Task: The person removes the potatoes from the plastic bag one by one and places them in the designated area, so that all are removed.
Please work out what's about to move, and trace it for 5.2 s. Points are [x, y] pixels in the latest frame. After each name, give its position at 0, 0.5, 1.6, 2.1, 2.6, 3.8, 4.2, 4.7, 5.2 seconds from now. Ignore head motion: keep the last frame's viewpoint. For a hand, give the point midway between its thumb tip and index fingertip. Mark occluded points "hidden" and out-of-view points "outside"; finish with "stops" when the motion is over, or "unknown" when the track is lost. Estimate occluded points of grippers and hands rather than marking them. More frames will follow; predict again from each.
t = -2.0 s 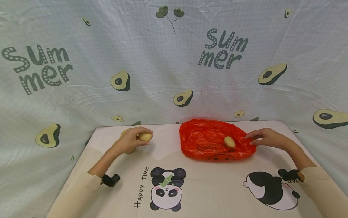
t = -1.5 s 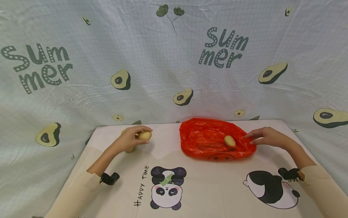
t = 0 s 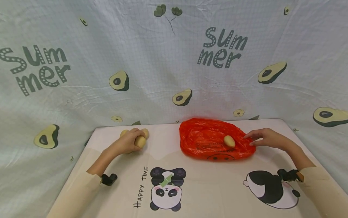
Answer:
left hand: [141, 144] [142, 146] [154, 141] [172, 140] [183, 135] [206, 132] [212, 132] [220, 133] [228, 140]

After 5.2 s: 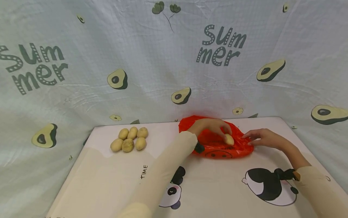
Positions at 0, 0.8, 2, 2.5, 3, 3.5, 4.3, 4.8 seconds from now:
oval pale yellow potato: [229, 140] [229, 140] [231, 136] [225, 138] [213, 137] [203, 137] [200, 136] [193, 136]
left hand: [227, 138] [227, 139] [232, 139] [226, 141] [214, 140] [204, 140] [200, 140] [194, 139]

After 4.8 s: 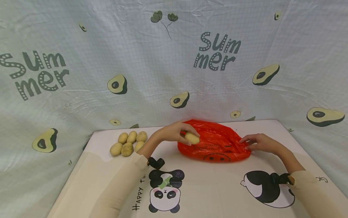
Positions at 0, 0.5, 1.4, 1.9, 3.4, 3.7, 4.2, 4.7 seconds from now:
oval pale yellow potato: [192, 139] [187, 139] [175, 140] [167, 141] [129, 151] [123, 151] [107, 153] [106, 155]
left hand: [193, 142] [188, 142] [176, 142] [168, 143] [130, 152] [124, 151] [109, 152] [108, 154]

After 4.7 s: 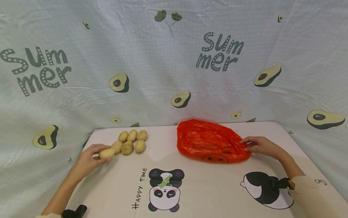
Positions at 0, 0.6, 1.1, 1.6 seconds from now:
oval pale yellow potato: [107, 153] [110, 158] stops
left hand: [108, 153] [109, 159] stops

